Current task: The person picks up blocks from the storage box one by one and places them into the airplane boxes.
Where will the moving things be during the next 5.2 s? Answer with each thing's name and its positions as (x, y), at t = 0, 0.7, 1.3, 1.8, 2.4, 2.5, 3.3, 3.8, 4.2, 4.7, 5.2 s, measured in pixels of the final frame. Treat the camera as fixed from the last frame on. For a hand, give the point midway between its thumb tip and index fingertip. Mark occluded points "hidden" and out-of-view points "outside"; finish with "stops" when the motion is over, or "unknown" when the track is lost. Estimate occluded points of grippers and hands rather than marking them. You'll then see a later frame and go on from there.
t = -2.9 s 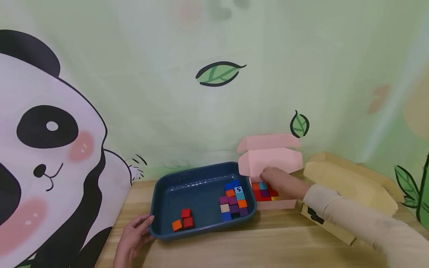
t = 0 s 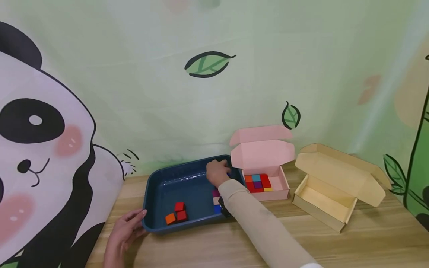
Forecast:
blue wooden block: hidden hidden hidden hidden (211, 175) (212, 175) (227, 180) (246, 176) (265, 173) (272, 177) (274, 180)
right hand: (210, 168) (213, 173) (205, 164) (207, 175) (208, 174) (208, 174) (220, 179) (238, 177) (258, 174) (267, 176) (266, 175)

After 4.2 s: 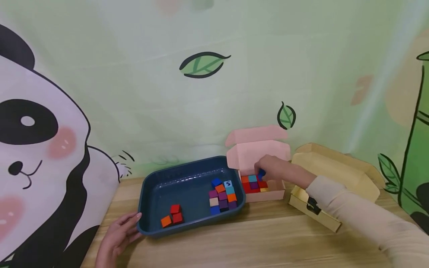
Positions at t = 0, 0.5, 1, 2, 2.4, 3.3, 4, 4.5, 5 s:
blue wooden block: (261, 173) (269, 178) (270, 180) hidden hidden (270, 184) stops
right hand: (254, 175) (263, 176) (263, 176) (260, 180) (246, 179) (178, 195) (176, 200) (173, 206) (175, 206)

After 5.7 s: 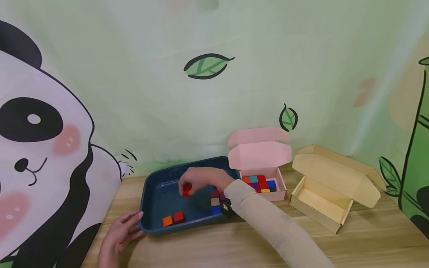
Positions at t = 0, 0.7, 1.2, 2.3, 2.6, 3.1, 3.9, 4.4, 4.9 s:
red wooden block: (187, 190) (215, 178) (255, 176) (284, 177) (282, 174) (274, 172) (270, 174) (268, 177) hidden
right hand: (185, 190) (210, 178) (244, 175) (272, 176) (271, 173) (264, 170) (260, 173) (259, 176) (257, 176)

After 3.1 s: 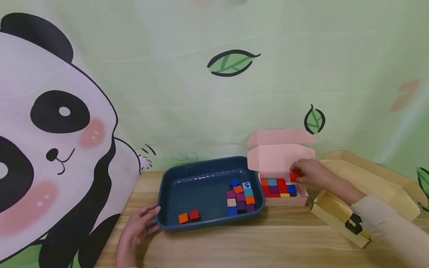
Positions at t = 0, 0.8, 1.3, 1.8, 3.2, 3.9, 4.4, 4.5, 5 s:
right hand: (284, 173) (279, 176) (279, 179) (277, 179) (199, 197) (191, 208) stops

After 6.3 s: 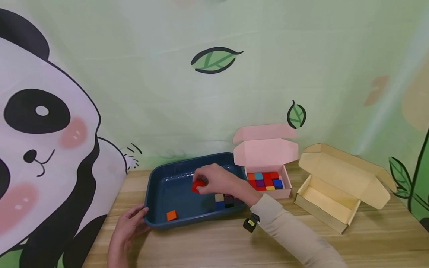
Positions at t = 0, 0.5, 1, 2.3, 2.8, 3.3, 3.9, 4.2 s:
red wooden block: (198, 186) (226, 177) (260, 173) (282, 185) (280, 186) stops
right hand: (195, 182) (221, 174) (251, 172) (270, 179) (270, 180) (268, 183) (244, 172) (217, 170)

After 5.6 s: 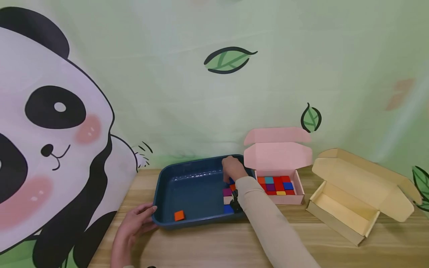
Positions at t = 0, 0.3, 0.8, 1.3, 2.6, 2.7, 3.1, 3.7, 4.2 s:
blue wooden block: hidden hidden (233, 181) (225, 180) (228, 173) (230, 173) (243, 174) (273, 176) (306, 183)
right hand: (223, 175) (224, 175) (225, 177) (220, 173) (222, 171) (224, 172) (236, 173) (262, 174) (292, 181)

